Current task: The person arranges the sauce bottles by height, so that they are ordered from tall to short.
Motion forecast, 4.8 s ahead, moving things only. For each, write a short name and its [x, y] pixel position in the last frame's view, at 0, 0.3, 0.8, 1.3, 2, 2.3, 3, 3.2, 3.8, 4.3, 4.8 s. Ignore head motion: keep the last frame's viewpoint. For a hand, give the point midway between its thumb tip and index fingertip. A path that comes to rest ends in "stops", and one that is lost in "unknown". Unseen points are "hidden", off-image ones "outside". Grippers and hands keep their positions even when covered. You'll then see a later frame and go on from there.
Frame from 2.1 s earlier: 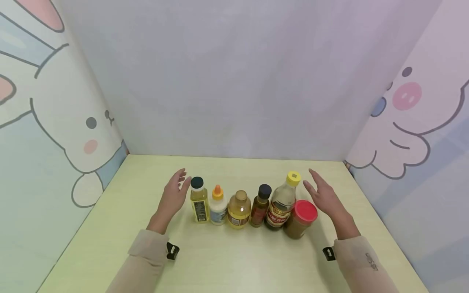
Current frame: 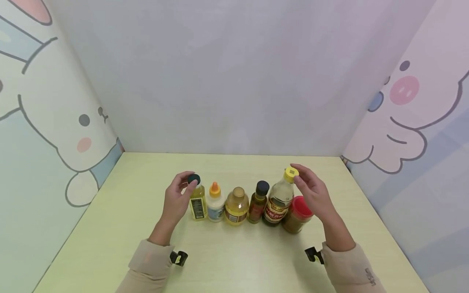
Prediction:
tall vinegar bottle with yellow cap: [280, 199] [280, 199] [280, 199] [280, 199] [280, 200] [280, 198] [280, 183] [280, 180] [278, 171] [270, 164] [262, 158]
right hand: [295, 173] [292, 173] [291, 174] [290, 174] [291, 174] [291, 171] [289, 154] [290, 149] [287, 138] [279, 129] [269, 123]

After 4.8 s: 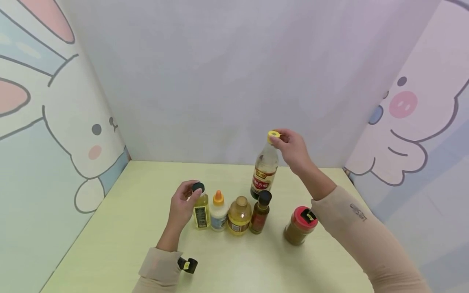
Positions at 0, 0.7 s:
tall vinegar bottle with yellow cap: [265, 168] [250, 161]
right hand: [272, 135] [253, 123]

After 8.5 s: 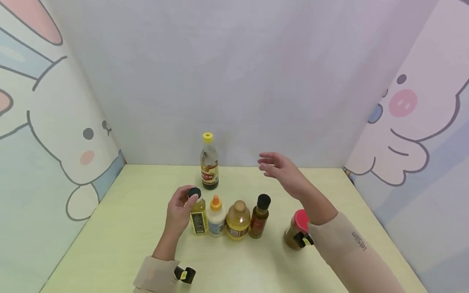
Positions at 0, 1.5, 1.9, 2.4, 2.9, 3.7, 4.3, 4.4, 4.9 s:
square oil bottle with dark green cap: [199, 214] [199, 214] [199, 214] [199, 214] [199, 214] [199, 214] [198, 213] [197, 212] [193, 200]
left hand: [194, 194] [194, 193] [194, 193] [194, 194] [195, 195] [195, 194] [195, 191] [194, 190] [190, 176]
right hand: [261, 162] [265, 199] [263, 202] stops

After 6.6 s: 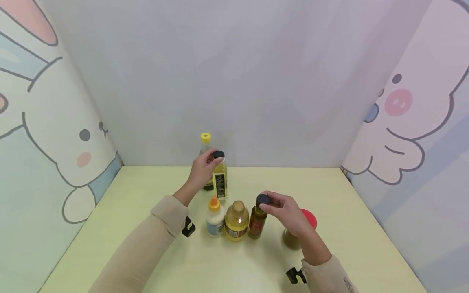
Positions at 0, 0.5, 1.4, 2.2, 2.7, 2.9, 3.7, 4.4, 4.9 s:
left hand: [221, 156] [224, 153] [227, 152] [226, 151] [224, 150] [223, 150] [220, 155] [216, 165] [211, 172]

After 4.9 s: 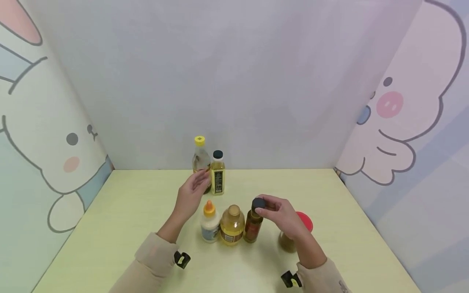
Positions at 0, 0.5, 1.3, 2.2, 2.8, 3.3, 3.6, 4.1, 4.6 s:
small brown bottle with black cap and red label: [254, 222] [254, 222] [254, 222] [254, 222] [253, 223] [253, 219] [254, 215] [253, 205] [248, 195]
left hand: [206, 176] [204, 187] [207, 201] [211, 211] stops
right hand: [256, 207] [256, 207] [256, 207] [257, 207] [255, 209] [256, 202] [256, 197] [256, 186] [250, 176]

